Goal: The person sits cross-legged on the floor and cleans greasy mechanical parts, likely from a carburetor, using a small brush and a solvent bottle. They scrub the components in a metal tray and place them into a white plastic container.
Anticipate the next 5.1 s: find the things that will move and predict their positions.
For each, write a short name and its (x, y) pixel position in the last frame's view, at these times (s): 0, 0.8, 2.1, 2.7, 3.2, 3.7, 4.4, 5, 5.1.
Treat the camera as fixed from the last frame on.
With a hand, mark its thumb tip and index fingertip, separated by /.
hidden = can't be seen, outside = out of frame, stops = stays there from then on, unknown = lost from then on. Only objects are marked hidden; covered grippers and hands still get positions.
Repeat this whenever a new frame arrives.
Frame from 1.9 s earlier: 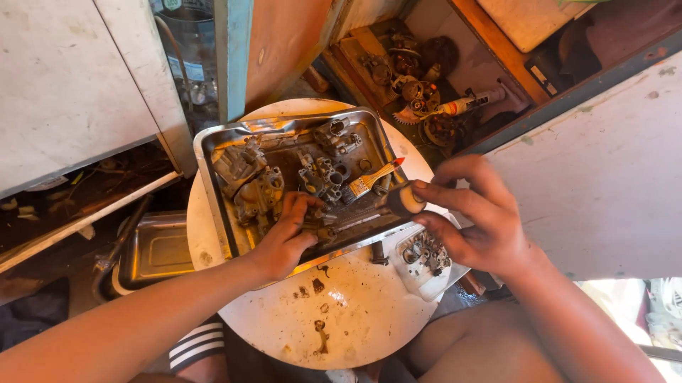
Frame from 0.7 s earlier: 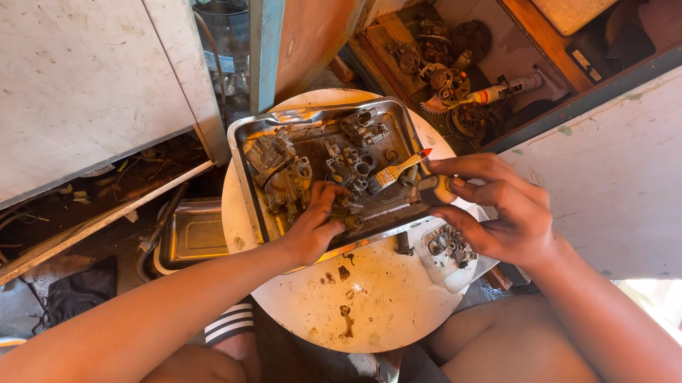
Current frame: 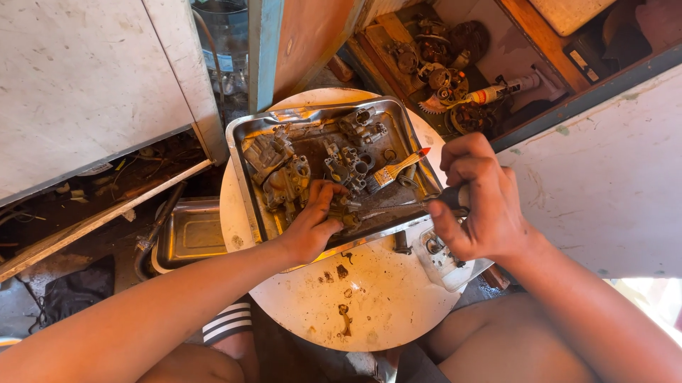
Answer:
screwdriver with yellow and black handle: (450, 198) (432, 186) (426, 185) (426, 188) (466, 153) (518, 143) (444, 159) (429, 148) (414, 154)
dark greasy carburetor body: (345, 213) (344, 212) (344, 216) (346, 216) (367, 209) (381, 212) (369, 207) stops
small grey carburetor body: (363, 127) (363, 127) (363, 127) (363, 127) (363, 127) (363, 127) (382, 133) (382, 143) (386, 155)
left hand: (341, 223)/(348, 192) (338, 223)/(347, 199) (351, 238)/(348, 199) (352, 239)/(350, 195) (376, 225)/(368, 188) (374, 237)/(385, 201) (308, 183)/(300, 166) (341, 196)/(345, 160) (363, 212)/(352, 143)
right hand: (431, 207)/(452, 184) (414, 208)/(459, 193) (429, 201)/(439, 177) (425, 205)/(449, 190) (482, 151)/(488, 135) (548, 121)/(545, 115) (389, 151)/(392, 119) (387, 152)/(401, 147) (390, 154)/(408, 155)

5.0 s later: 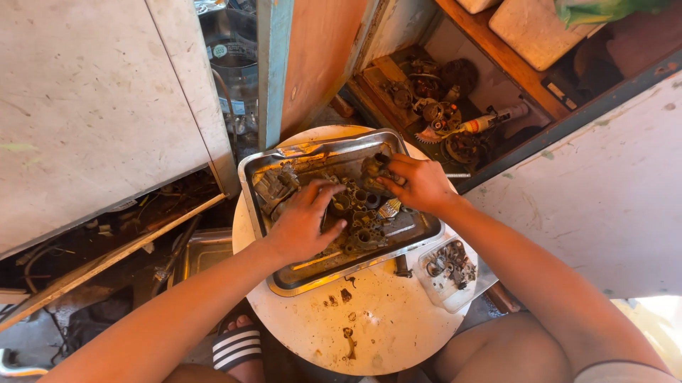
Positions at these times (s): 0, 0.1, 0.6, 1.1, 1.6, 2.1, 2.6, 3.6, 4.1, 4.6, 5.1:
screwdriver with yellow and black handle: (421, 176) (406, 181) (399, 201) (404, 212) (399, 215) (420, 221) (420, 226) (405, 216) (401, 221) (403, 220) (392, 216)
small grey carburetor body: (378, 172) (382, 183) (367, 225) (362, 228) (363, 225) (382, 216) (383, 218) (359, 224) (363, 229) (363, 227) (361, 214)
left hand: (341, 221)/(343, 188) (361, 235)/(349, 174) (385, 250)/(377, 209) (363, 217)/(355, 202) (357, 205)/(360, 200) (368, 202)/(358, 218) (368, 199)/(362, 229) (372, 243)/(359, 201) (373, 245)/(361, 207) (369, 241)/(360, 208) (375, 231)/(359, 193)
right hand: (383, 181)/(396, 176) (384, 182)/(401, 182) (370, 203)/(385, 212) (377, 232)/(370, 203) (375, 238)/(367, 195) (397, 200)/(380, 201) (387, 183)/(387, 212) (385, 214)/(382, 185) (382, 224)/(365, 202) (378, 228)/(365, 200) (375, 237)/(361, 190)

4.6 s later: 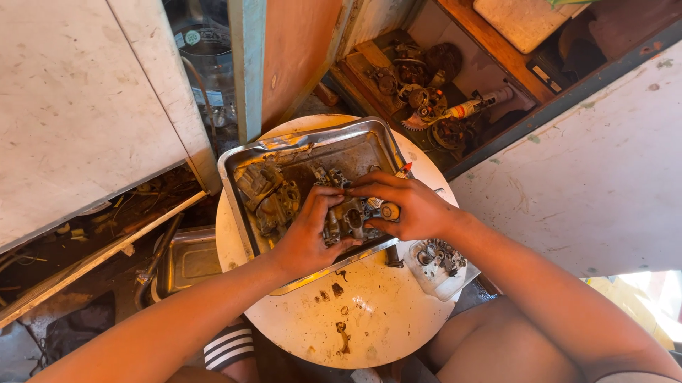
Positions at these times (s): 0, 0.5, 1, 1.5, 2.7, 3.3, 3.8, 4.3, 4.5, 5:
screwdriver with yellow and black handle: (390, 212) (378, 208) (439, 157) (434, 162) (449, 166) (394, 168) (396, 171) (396, 166) (412, 165) (405, 168)
small grey carburetor body: (350, 220) (347, 206) (365, 158) (365, 151) stops
large silver carburetor body: (331, 178) (331, 178) (331, 178) (344, 185) (338, 164) (331, 165) (335, 173) (336, 191) (332, 196) (337, 201)
left hand: (356, 235)/(345, 201) (362, 224)/(344, 185) (329, 210)/(324, 169) (335, 203)/(336, 168) (339, 176)/(320, 144) (317, 156)/(324, 160) (317, 162)/(324, 169) (331, 176)/(325, 179) (330, 179)/(324, 185) (340, 190)/(329, 193)
right hand: (365, 221)/(350, 192) (362, 230)/(345, 182) (374, 177)/(375, 141) (369, 168)/(371, 138) (400, 181)/(391, 171) (387, 174)/(386, 167) (386, 176)/(386, 169) (381, 177)/(382, 168) (394, 175)/(396, 164) (374, 175)/(379, 164)

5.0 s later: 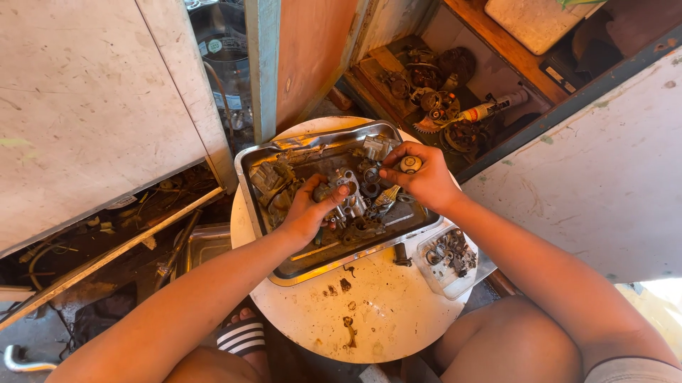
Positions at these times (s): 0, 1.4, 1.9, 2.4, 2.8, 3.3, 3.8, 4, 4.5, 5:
screwdriver with yellow and black handle: (410, 165) (396, 184) (392, 197) (395, 180) (394, 181) (399, 174) (391, 176) (390, 173) (408, 164) (422, 161)
large silver carburetor body: (343, 195) (354, 216) (356, 218) (356, 216) (356, 217) (356, 220) (358, 223) (359, 220) (353, 213) (345, 225)
small metal cylindrical slide: (382, 173) (367, 186) (365, 195) (367, 185) (365, 188) (369, 184) (367, 185) (366, 179) (383, 159) (396, 157)
left hand: (346, 185)/(336, 189) (370, 239)/(359, 199) (367, 242)/(358, 204) (367, 240)/(359, 201) (368, 242)/(359, 202) (366, 245)/(364, 203) (369, 246)/(366, 203) (374, 244)/(367, 202) (367, 236)/(352, 199) (363, 247)/(337, 212)
right hand: (380, 172)/(385, 161) (372, 183)/(373, 182) (368, 200)/(369, 195) (372, 184)/(372, 185) (369, 186)/(370, 187) (374, 178)/(378, 184) (365, 175)/(369, 180) (367, 173)/(371, 176) (382, 158)/(386, 162) (394, 154)/(396, 154)

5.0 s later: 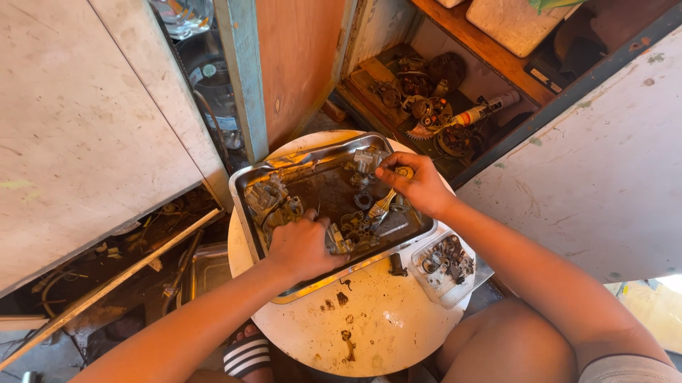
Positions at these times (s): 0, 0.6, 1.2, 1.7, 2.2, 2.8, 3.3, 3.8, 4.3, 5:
screwdriver with yellow and black handle: (404, 173) (416, 192) (405, 196) (408, 180) (401, 190) (447, 170) (434, 168) (458, 150) (424, 183) (421, 192)
large silver carburetor body: (334, 239) (331, 254) (331, 254) (331, 254) (331, 254) (342, 251) (334, 250) (359, 181) (360, 194) (327, 187)
small metal cylindrical slide: (378, 171) (384, 186) (367, 188) (386, 177) (399, 171) (419, 162) (407, 158) (417, 141) (392, 174) (391, 185)
left hand: (351, 261)/(326, 227) (369, 233)/(349, 195) (362, 200)/(360, 172) (358, 293)/(367, 273) (393, 316)/(399, 320) (346, 295)/(343, 233) (332, 273)/(330, 240) (376, 204)/(350, 172) (358, 186)/(356, 190) (301, 171)/(348, 177)
right hand: (376, 168)/(378, 168) (386, 192)/(385, 187) (375, 193)/(378, 194) (388, 180)/(389, 178) (379, 195)/(382, 191) (416, 169)/(417, 167) (408, 161)/(408, 158) (427, 149)/(427, 149) (388, 189)/(387, 159) (385, 198)/(383, 172)

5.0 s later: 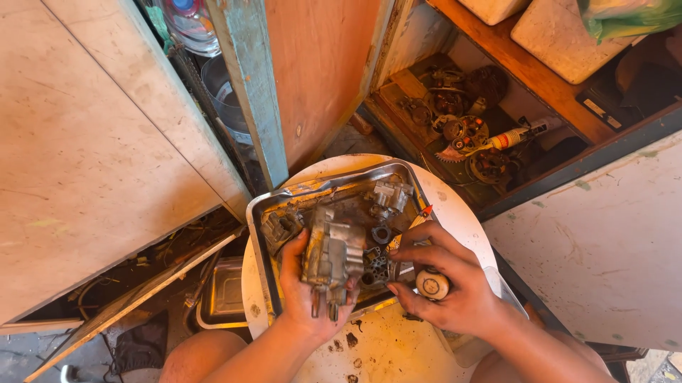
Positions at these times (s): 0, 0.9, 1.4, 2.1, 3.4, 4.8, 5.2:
screwdriver with yellow and black handle: (432, 284) (444, 267) (427, 280) (420, 282) (423, 277) (406, 272) (405, 270)
large silver carburetor body: (332, 255) (366, 255) (341, 261) (341, 256) (337, 259) (350, 270) (354, 275)
small metal cylindrical slide: (399, 270) (410, 250) (399, 263) (388, 268) (379, 270) hidden hidden
left hand: (309, 233)/(358, 239) (343, 233)/(383, 237) (320, 232)/(351, 235) (323, 232)/(357, 232) (320, 233)/(358, 227) (329, 244)/(359, 241) (335, 251)/(365, 251)
right hand: (391, 285)/(391, 255) (406, 265)/(405, 237) (391, 277)/(395, 251) (381, 284)/(383, 253) (390, 265)/(380, 261) (374, 289)/(378, 253) (378, 295)/(380, 268)

